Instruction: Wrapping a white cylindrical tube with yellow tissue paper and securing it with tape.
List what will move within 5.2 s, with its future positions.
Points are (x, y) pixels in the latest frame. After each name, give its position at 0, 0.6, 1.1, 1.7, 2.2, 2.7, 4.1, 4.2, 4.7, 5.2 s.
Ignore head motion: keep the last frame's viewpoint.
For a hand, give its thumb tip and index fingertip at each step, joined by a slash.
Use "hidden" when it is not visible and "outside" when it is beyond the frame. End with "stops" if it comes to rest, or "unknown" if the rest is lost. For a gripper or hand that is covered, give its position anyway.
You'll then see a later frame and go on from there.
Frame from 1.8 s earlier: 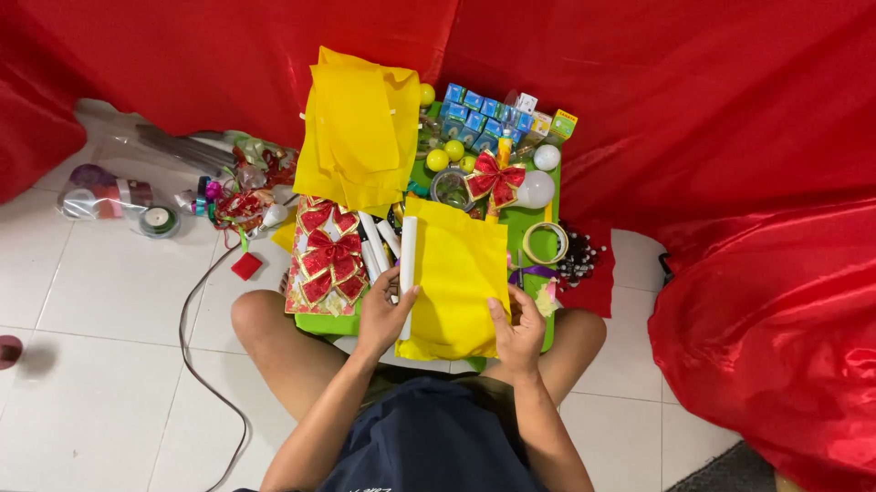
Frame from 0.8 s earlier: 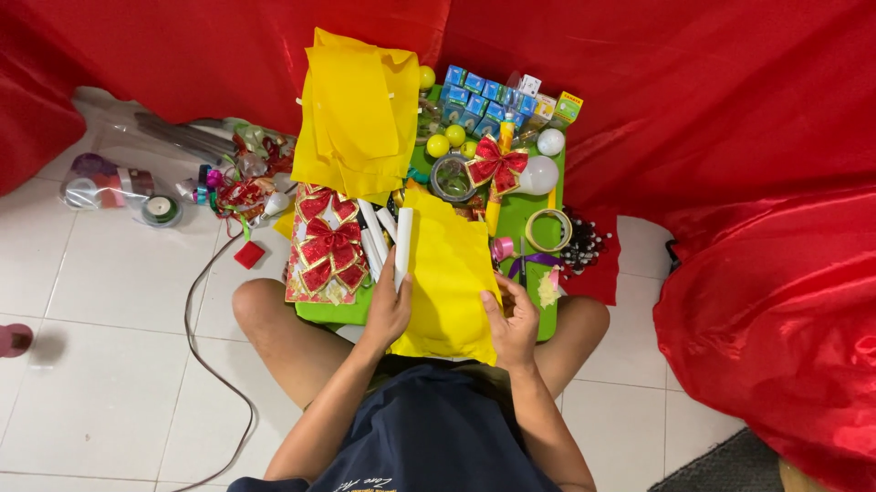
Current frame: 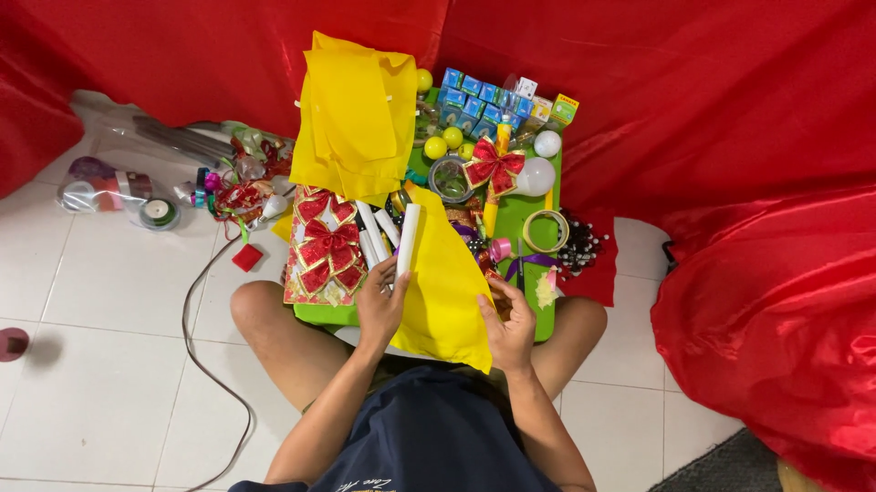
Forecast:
yellow tissue paper sheet: (443, 283) (445, 283) (455, 291) (458, 288) (451, 299) (451, 301) (458, 293) (458, 293) (457, 299) (458, 302)
white cylindrical tube: (405, 256) (406, 253) (410, 279) (402, 280) (405, 285) (402, 291) (410, 289) (411, 289) (415, 290) (418, 298)
left hand: (405, 274)/(393, 258) (406, 274)/(383, 258) (421, 287)/(409, 264) (401, 277)/(408, 265) (413, 289)/(394, 264) (411, 290)/(390, 257) (406, 282)/(407, 262) (409, 284)/(407, 262) (416, 289)/(406, 267) (427, 298)/(419, 278)
right hand: (480, 297)/(491, 280) (484, 294)/(494, 278) (495, 292)/(503, 275) (500, 284)/(508, 268) (489, 288)/(494, 273) (487, 284)/(492, 267) (510, 283)/(494, 279) (511, 282)/(493, 275) (501, 283)/(481, 269) (496, 285)/(480, 265)

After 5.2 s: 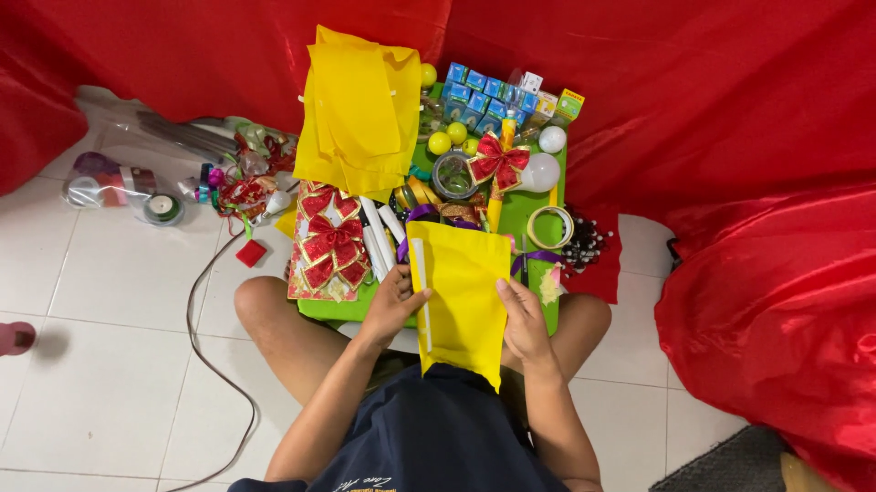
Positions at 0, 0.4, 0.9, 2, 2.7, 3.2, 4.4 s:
yellow tissue paper sheet: (461, 297) (433, 256) (414, 250) (410, 252) (414, 253) (415, 252) (418, 247)
white cylindrical tube: (422, 292) (416, 285) (403, 279) (403, 278) (408, 278) (408, 278) hidden
left hand: (431, 292)/(422, 272) (422, 281)/(405, 255) (404, 269)/(386, 253) (404, 267)/(387, 254) (409, 264)/(389, 253) (407, 267)/(393, 253) (409, 271)/(399, 256)
right hand: (500, 279)/(484, 259) (496, 262)/(514, 229) (447, 308)/(446, 295) (445, 295)/(440, 284) (451, 297)/(437, 289) (442, 298)/(437, 288) (442, 297)/(441, 285)

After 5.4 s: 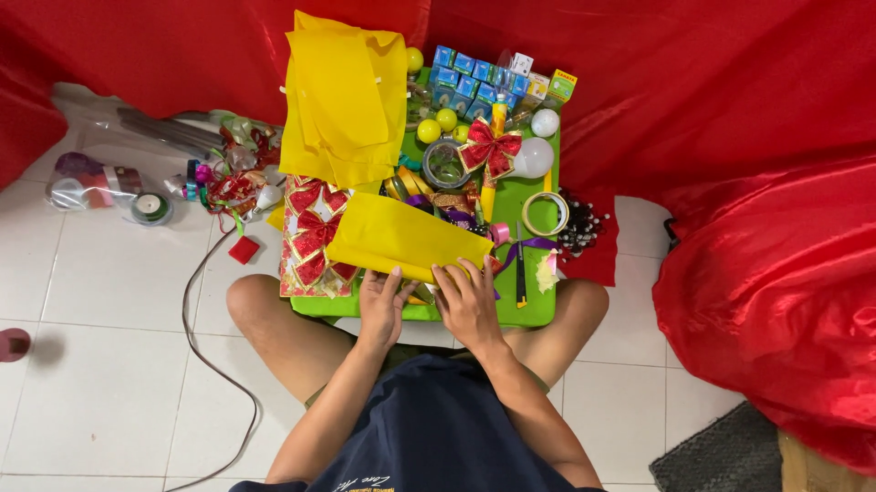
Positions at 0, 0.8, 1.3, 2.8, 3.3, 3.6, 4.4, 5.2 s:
yellow tissue paper sheet: (407, 242) (424, 248) (433, 250) (437, 253) (436, 254) (437, 257) (437, 267) (439, 280)
left hand: (399, 267)/(391, 249) (405, 269)/(399, 257) (411, 273)/(405, 257) (403, 273)/(393, 257) (391, 265)/(386, 251) (398, 266)/(387, 254) (397, 270)/(388, 260) (405, 275)/(393, 267)
right hand: (433, 288)/(432, 270) (466, 276)/(457, 281) (475, 276)/(472, 260) (486, 273)/(483, 260) (484, 272)/(481, 259) (490, 267)/(481, 256) (481, 277)/(480, 261) (468, 288)/(477, 274)

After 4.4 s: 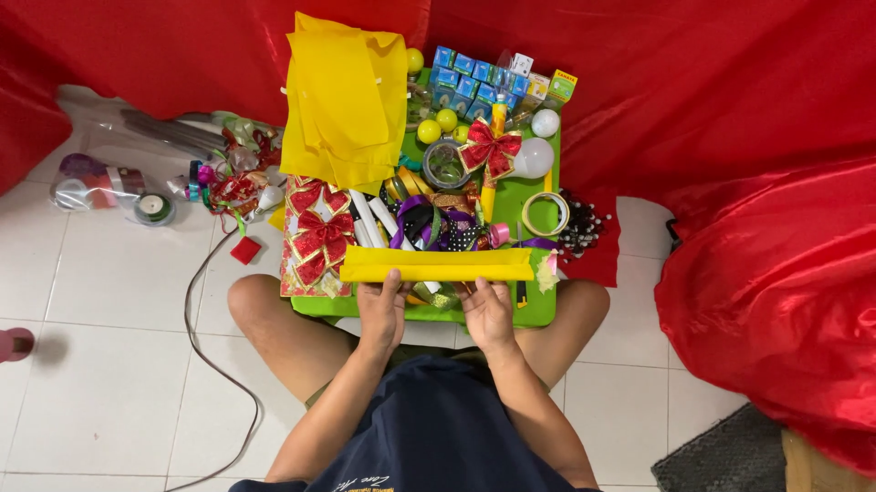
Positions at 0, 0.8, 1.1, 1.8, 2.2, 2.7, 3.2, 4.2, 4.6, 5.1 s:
yellow tissue paper sheet: (437, 267) (438, 279) (449, 282) (458, 318) (417, 298) (403, 284) (387, 260) stops
roll of pale yellow tape: (545, 213) (545, 213) (545, 213) (545, 213) (545, 213) (545, 213) (545, 213) (551, 214) (526, 256) (447, 347)
left hand: (396, 269)/(387, 259) (405, 274)/(392, 266) (384, 277)/(367, 258) (448, 326)/(453, 316) (429, 315)/(424, 297) (413, 293)/(413, 279) (381, 319)/(383, 309) (383, 324)/(385, 318) (395, 328)/(396, 324) (429, 350)/(427, 324)
right hand: (480, 276)/(479, 260) (467, 287)/(476, 273) (477, 288)/(488, 273) (475, 307)/(489, 301) (443, 324)/(454, 300) (418, 332)/(424, 312) (405, 300)/(415, 287) (555, 218)/(564, 214) (548, 263)/(550, 246) (471, 366)/(484, 359)

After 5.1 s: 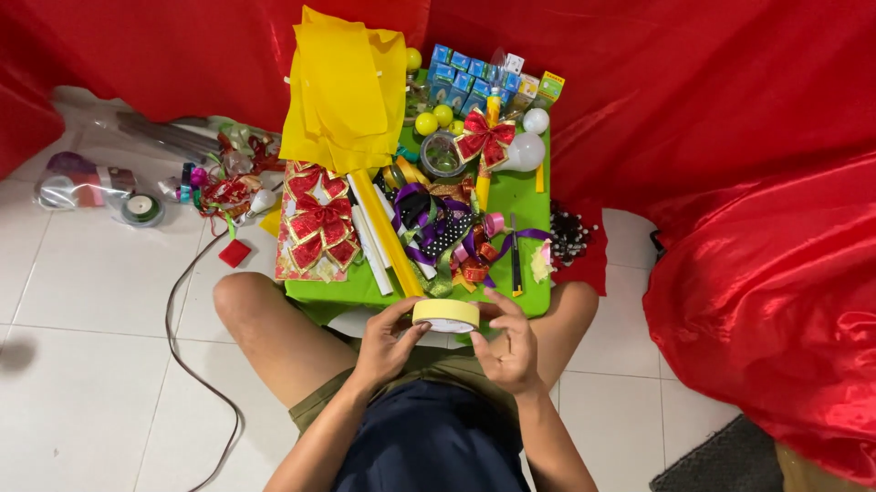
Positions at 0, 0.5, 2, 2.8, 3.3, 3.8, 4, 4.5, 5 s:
roll of pale yellow tape: (446, 316) (442, 325) (451, 300) (453, 296) (452, 294) (452, 293) (450, 295) (447, 296) (457, 294)
left hand: (427, 324)/(426, 297) (427, 327)/(438, 308) (437, 326)/(438, 311) (421, 314)/(424, 308) (423, 318)/(424, 314) (422, 311)/(423, 304) (422, 313)/(423, 309) (422, 318)/(424, 315) (429, 327)/(424, 317)
right hand: (471, 333)/(484, 324) (457, 341)/(452, 314) (451, 327)/(455, 314) (440, 319)/(446, 316) (441, 313)/(441, 312) (448, 317)/(439, 309) (448, 317)/(436, 309) (436, 318)/(437, 308) (447, 315)/(456, 298)

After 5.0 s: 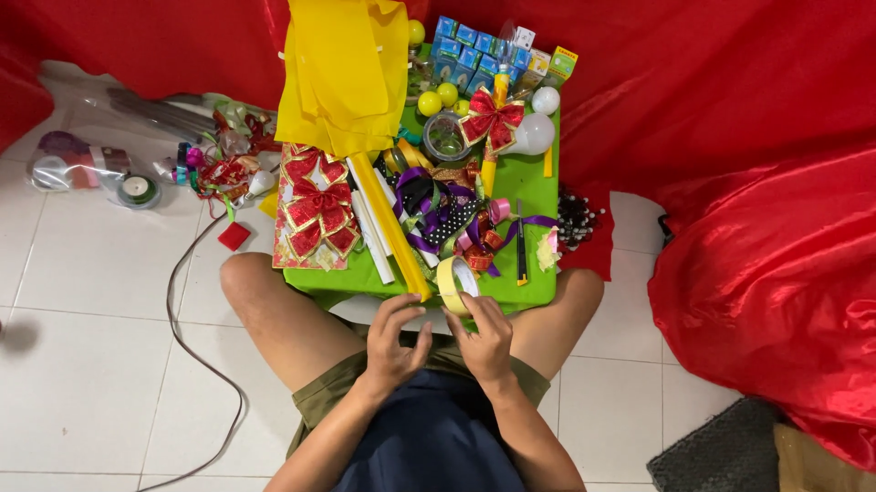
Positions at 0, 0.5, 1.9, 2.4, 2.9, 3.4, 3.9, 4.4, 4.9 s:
roll of pale yellow tape: (457, 286) (412, 277) (421, 276) (421, 277) (421, 278) (381, 269) (416, 292) (445, 326) (537, 191)
black and yellow utility knife: (520, 250) (520, 250) (458, 328) (455, 324) (452, 322) (505, 275) (523, 256) stops
small piece of tape: hidden hidden hidden hidden hidden hidden (405, 313) (424, 329) (386, 303)
left hand: (428, 320)/(423, 310) (410, 306)/(422, 294) (403, 296)/(426, 297) (416, 301)/(424, 298) (416, 302)/(422, 304) (383, 288)/(389, 283) (407, 313)/(421, 305) (426, 324)/(447, 332) (385, 302)/(410, 294)
right hand: (447, 307)/(456, 290) (479, 292)/(484, 271) (469, 334)/(455, 323) (465, 330)/(451, 319) (459, 328)/(449, 318) (507, 298)/(501, 285) (527, 272)/(531, 256) (465, 328)/(448, 295) (547, 196)/(560, 195)

